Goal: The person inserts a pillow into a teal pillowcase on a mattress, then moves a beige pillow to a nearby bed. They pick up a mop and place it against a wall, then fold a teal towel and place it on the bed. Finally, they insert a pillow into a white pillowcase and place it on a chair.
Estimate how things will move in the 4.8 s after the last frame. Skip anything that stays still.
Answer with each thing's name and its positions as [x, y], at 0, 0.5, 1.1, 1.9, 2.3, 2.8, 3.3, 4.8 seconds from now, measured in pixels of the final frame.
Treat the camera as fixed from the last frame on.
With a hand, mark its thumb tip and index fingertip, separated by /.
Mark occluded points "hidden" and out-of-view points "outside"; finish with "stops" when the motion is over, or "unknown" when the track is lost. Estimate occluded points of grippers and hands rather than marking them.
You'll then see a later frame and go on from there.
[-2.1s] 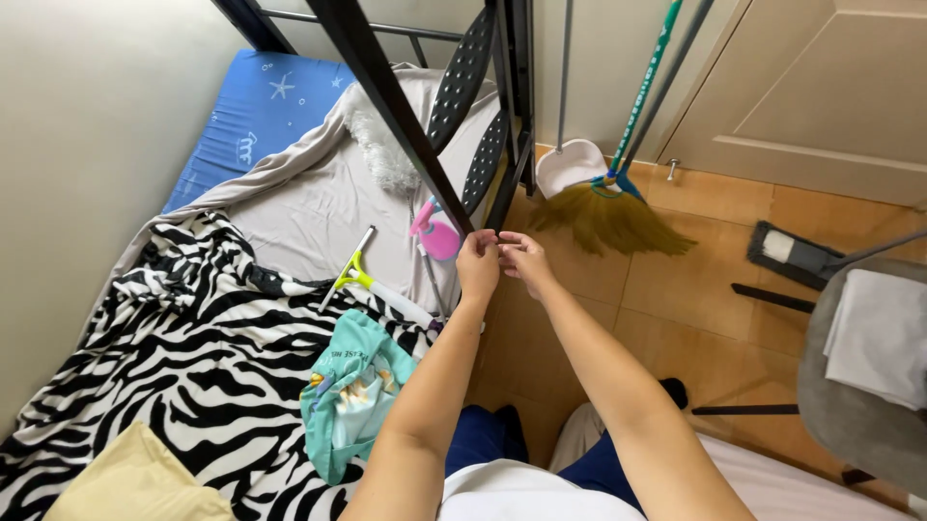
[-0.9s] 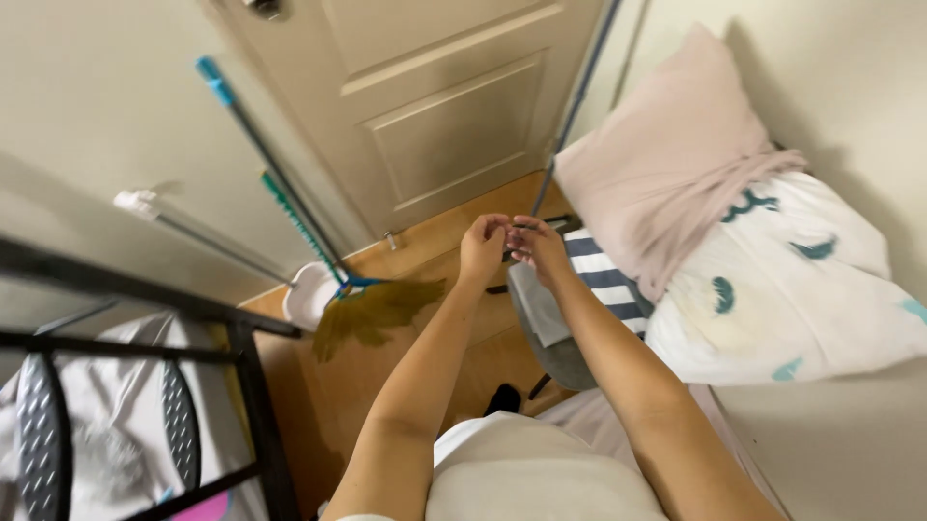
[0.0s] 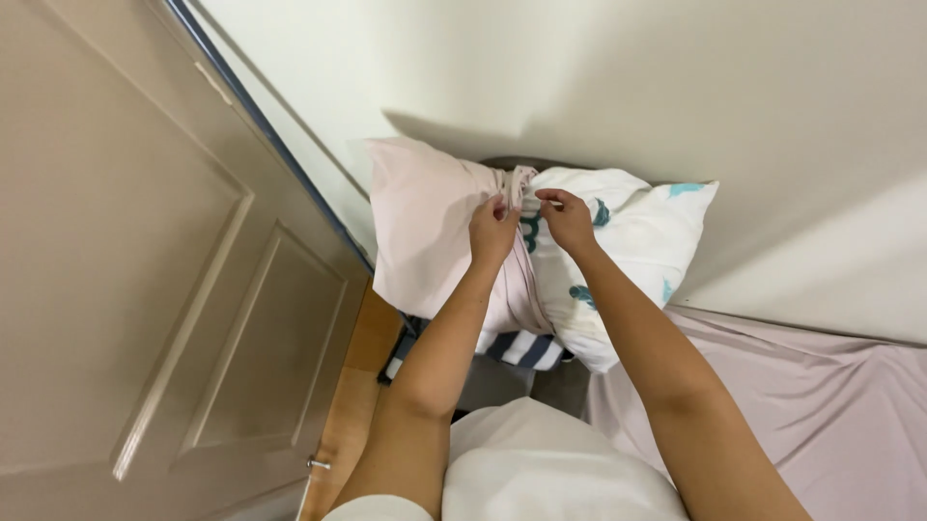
white pillow with teal feather print: [616, 253] [617, 273] [614, 256] [597, 256] [588, 254] [599, 256] [604, 300] [646, 271]
pale pink pillowcase: [442, 232] [457, 241] [449, 239] [436, 237] [431, 230] [429, 223] [423, 234] [472, 202]
left hand: [518, 208]/[501, 196] [532, 220]/[520, 205] [503, 191]/[512, 187] [498, 278]/[486, 281] [467, 259]/[483, 257] [513, 283]/[517, 274] [541, 281]/[548, 245] [499, 190]/[510, 181]
right hand: [543, 203]/[538, 195] [534, 236]/[543, 219] [584, 227]/[584, 208] [519, 300]/[503, 285] [495, 300]/[507, 256] [530, 224]/[538, 221] [590, 207]/[594, 189] [548, 206]/[544, 183]

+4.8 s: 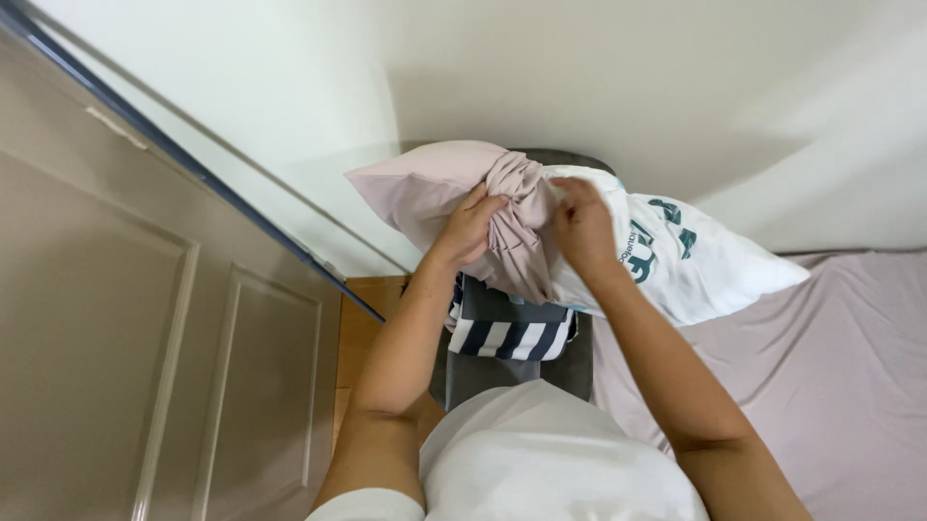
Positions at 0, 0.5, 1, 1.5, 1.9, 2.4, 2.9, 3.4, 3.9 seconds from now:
white pillow with teal feather print: [666, 253] [656, 252] [641, 252] [615, 248] [638, 229] [625, 225] [653, 198] [695, 184] [765, 187]
pale pink pillowcase: [456, 203] [446, 189] [435, 205] [454, 239] [469, 226] [483, 217] [500, 207] [492, 213] [564, 238]
left hand: [503, 197]/[512, 184] [484, 156]/[485, 163] [507, 214]/[486, 194] [428, 194]/[416, 189] [438, 198]/[445, 196] [435, 176]/[449, 174] [469, 205]/[441, 176] [502, 227]/[496, 219] [503, 203]/[491, 188]
right hand: [562, 208]/[553, 184] [517, 213]/[543, 193] [508, 218]/[520, 217] [541, 251]/[551, 252] [498, 223]/[510, 188] [630, 195]/[642, 165] [746, 175]/[762, 149] [887, 165]/[907, 131] outside

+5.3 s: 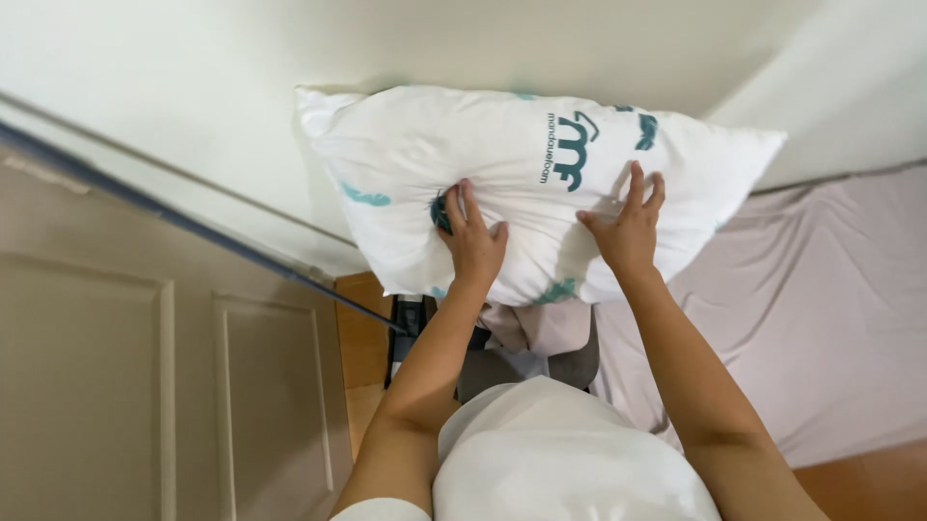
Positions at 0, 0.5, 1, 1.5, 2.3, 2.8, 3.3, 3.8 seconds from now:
white pillow with teal feather print: [529, 188] [522, 183] [515, 171] [472, 144] stops
left hand: [506, 225]/[464, 180] [467, 166]/[463, 161] [466, 193]/[458, 165] [665, 296]/[671, 282] outside outside outside outside
right hand: [584, 212]/[630, 166] [597, 202]/[600, 180] [555, 208]/[591, 164] [669, 312]/[699, 279] outside outside outside outside

